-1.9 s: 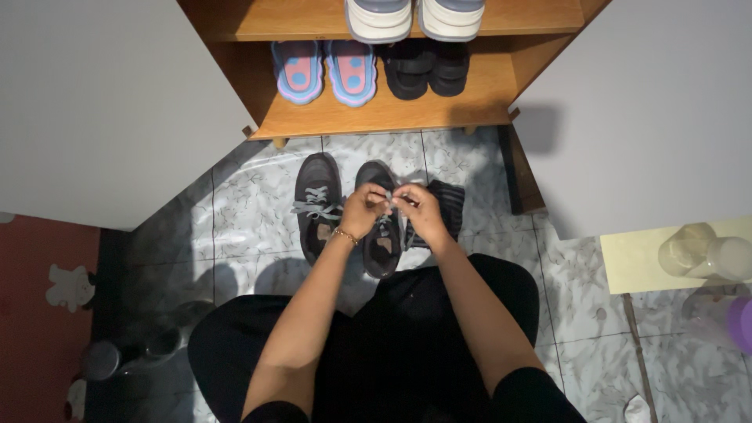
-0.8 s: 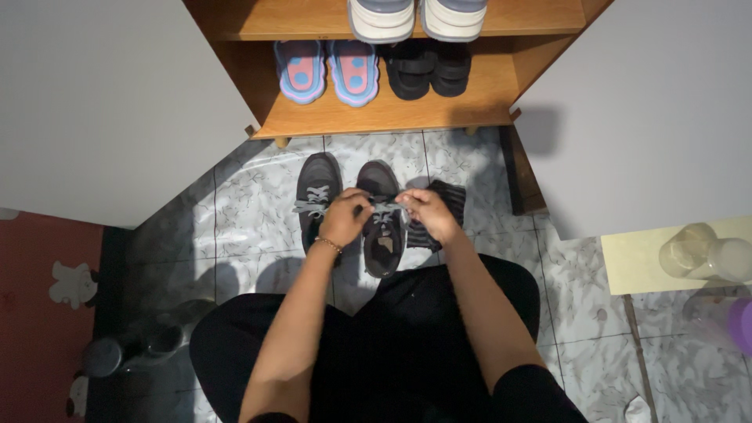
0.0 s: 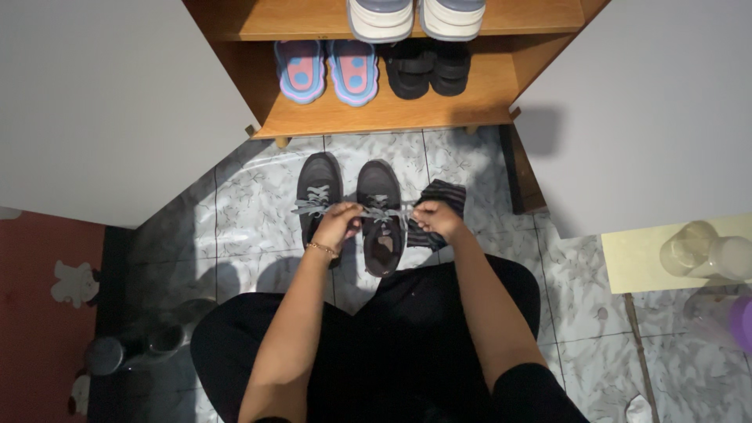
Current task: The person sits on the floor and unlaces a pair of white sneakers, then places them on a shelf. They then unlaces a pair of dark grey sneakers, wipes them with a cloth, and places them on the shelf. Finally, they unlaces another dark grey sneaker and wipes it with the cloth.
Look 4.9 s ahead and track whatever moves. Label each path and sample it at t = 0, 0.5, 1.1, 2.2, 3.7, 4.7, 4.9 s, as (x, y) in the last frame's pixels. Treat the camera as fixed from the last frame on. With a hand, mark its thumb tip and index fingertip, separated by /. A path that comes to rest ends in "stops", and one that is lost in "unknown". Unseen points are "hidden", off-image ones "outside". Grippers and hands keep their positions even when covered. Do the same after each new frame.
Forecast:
dark grey sneaker with grey laces: (381, 219) (381, 218) (381, 218) (378, 207) (381, 205) (384, 184) (373, 182)
dark striped cloth: (442, 197) (442, 197) (442, 197) (432, 209) (421, 186) (431, 179) (433, 223)
left hand: (358, 210)/(359, 212) (339, 213)/(337, 207) (361, 227)/(353, 230) (382, 237)/(377, 226) (380, 221)/(384, 216) (353, 210)/(383, 202) (339, 213)/(363, 203)
right hand: (414, 213)/(412, 215) (422, 212)/(418, 213) (389, 258)/(392, 243) (419, 224)/(429, 196) (410, 221)/(402, 189) (411, 219)/(408, 196) (428, 221)/(424, 198)

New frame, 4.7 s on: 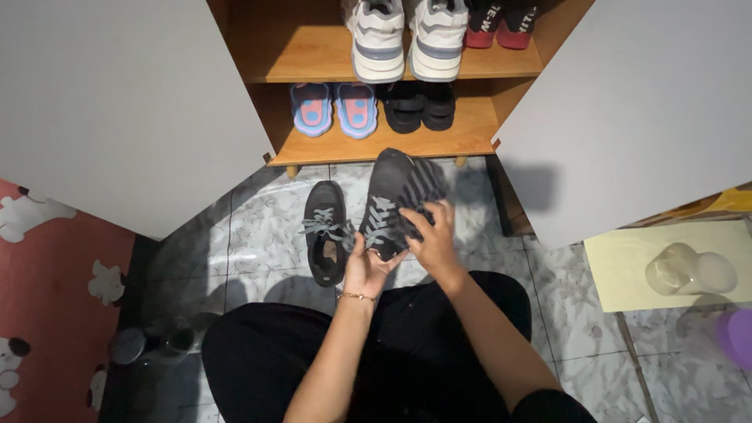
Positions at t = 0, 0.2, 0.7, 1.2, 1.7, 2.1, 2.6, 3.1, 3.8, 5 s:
dark grey sneaker with grey laces: (387, 207) (376, 205) (369, 234) (359, 237) (361, 238) (364, 212) (387, 231) (386, 223) (351, 202) (370, 223)
dark striped cloth: (423, 188) (428, 229) (400, 206) (386, 210) (386, 208) (430, 203) (418, 210) (403, 192) (372, 190) (419, 230)
left hand: (357, 229)/(385, 224) (344, 233)/(367, 224) (384, 256)/(379, 263) (379, 265)/(376, 260) (379, 260)/(375, 264) (332, 240)/(352, 232) (382, 251)/(381, 261) (372, 238)/(372, 254) (342, 220)/(349, 233) (361, 228)/(371, 241)
right hand: (411, 239)/(408, 217) (427, 242)/(423, 219) (414, 235)/(391, 217) (414, 243)/(383, 228) (405, 247)/(379, 231) (442, 216)/(446, 184) (414, 205)/(427, 179) (422, 213)/(400, 190) (394, 232)/(368, 206) (407, 241)/(416, 221)

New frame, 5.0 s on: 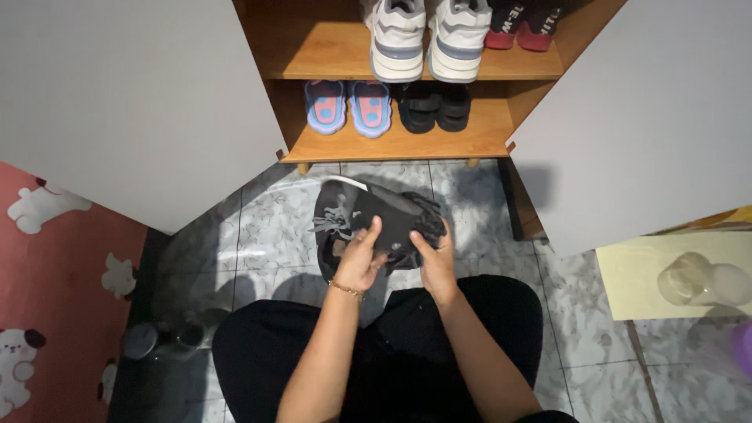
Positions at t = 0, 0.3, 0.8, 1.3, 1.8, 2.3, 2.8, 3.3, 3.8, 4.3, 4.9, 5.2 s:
dark grey sneaker with grey laces: (376, 215) (380, 220) (365, 212) (364, 214) (370, 218) (398, 197) (394, 216) (374, 195) (386, 200) (359, 130) outside outside
dark striped cloth: (425, 223) (429, 216) (444, 212) (451, 202) (454, 219) (381, 276) (430, 190) (412, 244) (400, 278) stops
left hand: (367, 220)/(376, 234) (346, 210)/(373, 207) (327, 220)/(350, 203) (325, 230)/(339, 208) (322, 235)/(350, 220) (403, 281)/(393, 259) (392, 282)/(385, 274) (388, 255)/(377, 244) (390, 254)/(388, 253) (388, 213)/(367, 183) (347, 42)/outside (349, 31)/outside
right hand: (413, 234)/(423, 214) (410, 243)/(419, 227) (422, 240)/(419, 217) (443, 235)/(439, 202) (446, 230)/(451, 202) (416, 250)/(390, 235) (451, 200)/(439, 170) (408, 238)/(416, 234) (392, 235)/(407, 215) (394, 165)/(397, 138) (350, 40)/outside (350, 35)/outside

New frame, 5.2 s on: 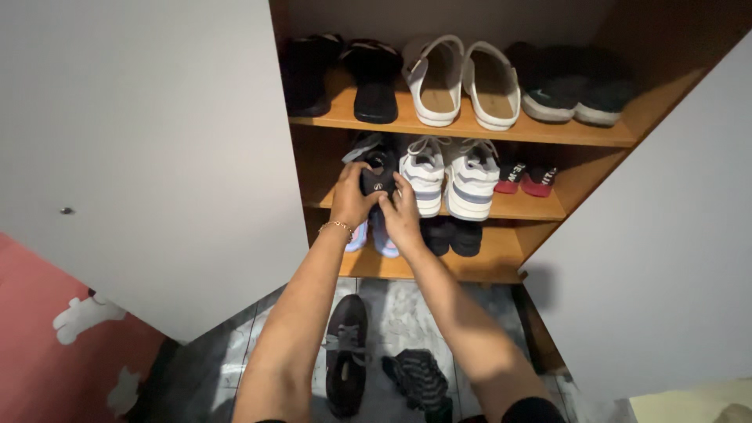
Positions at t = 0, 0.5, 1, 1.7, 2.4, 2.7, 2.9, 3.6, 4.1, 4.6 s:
dark grey sneaker with grey laces: (376, 167) (365, 171) (378, 209) stops
dark grey sneaker with grey laces: (347, 354) (347, 354) (375, 307) (391, 339) (400, 362) (399, 361) (399, 362) (400, 355) (398, 350) (403, 360)
left hand: (382, 194)/(368, 168) (378, 197)/(349, 162) (372, 293)/(352, 276) (390, 370)/(372, 343) (397, 370)/(395, 364) (398, 361)/(396, 360) (391, 350)/(392, 351) (357, 319)/(358, 320) (378, 346)/(374, 331) (404, 374)/(404, 361)
right hand: (382, 196)/(395, 174) (378, 219)/(392, 189) (393, 318)/(401, 301) (409, 374)/(412, 360) (414, 369)/(415, 361) (417, 368)/(421, 365) (422, 369)/(425, 367) (430, 355)/(429, 354) (446, 310)/(442, 295) (411, 368)/(411, 359)

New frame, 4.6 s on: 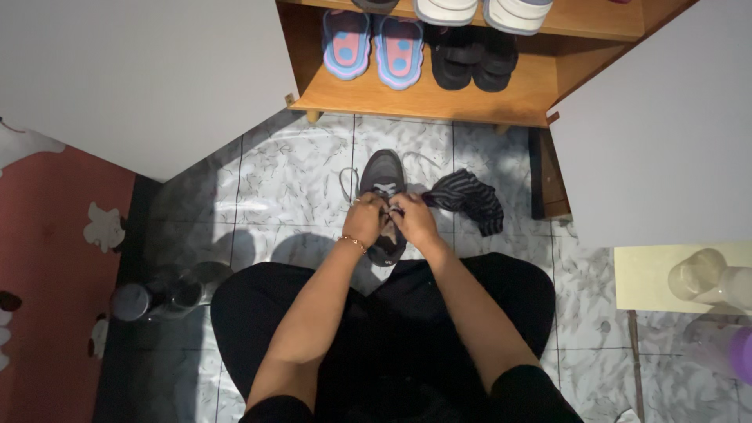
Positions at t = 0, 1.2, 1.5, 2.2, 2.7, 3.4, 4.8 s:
dark grey sneaker with grey laces: (384, 207) (379, 224) (379, 223) (379, 225) (385, 214) stops
left hand: (384, 218)/(385, 206) (364, 187)/(364, 182) (325, 162)/(324, 157) (371, 222)/(368, 219) (377, 192)/(379, 196) (383, 193)/(375, 191) (348, 200)/(342, 203)
right hand: (392, 213)/(393, 204) (428, 191)/(428, 185) (466, 168)/(468, 153) (392, 218)/(393, 221) (414, 191)/(408, 193) (387, 191)/(389, 179) (411, 191)/(410, 193)

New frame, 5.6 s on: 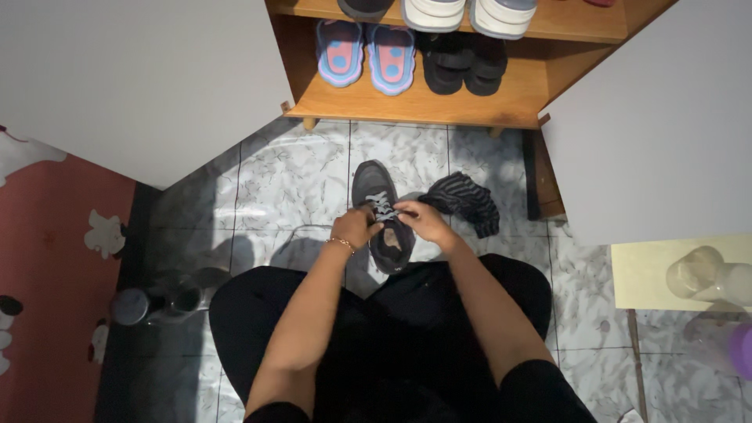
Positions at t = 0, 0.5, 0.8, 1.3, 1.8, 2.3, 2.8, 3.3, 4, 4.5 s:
right hand: (400, 217)/(397, 208) (412, 214)/(410, 219) (418, 217)/(417, 223) (411, 221)/(413, 213) (397, 226)/(398, 222) (399, 225)/(400, 221) (403, 216)/(399, 211) (395, 218)/(395, 214) (397, 230)/(396, 222) (399, 234)/(397, 232)

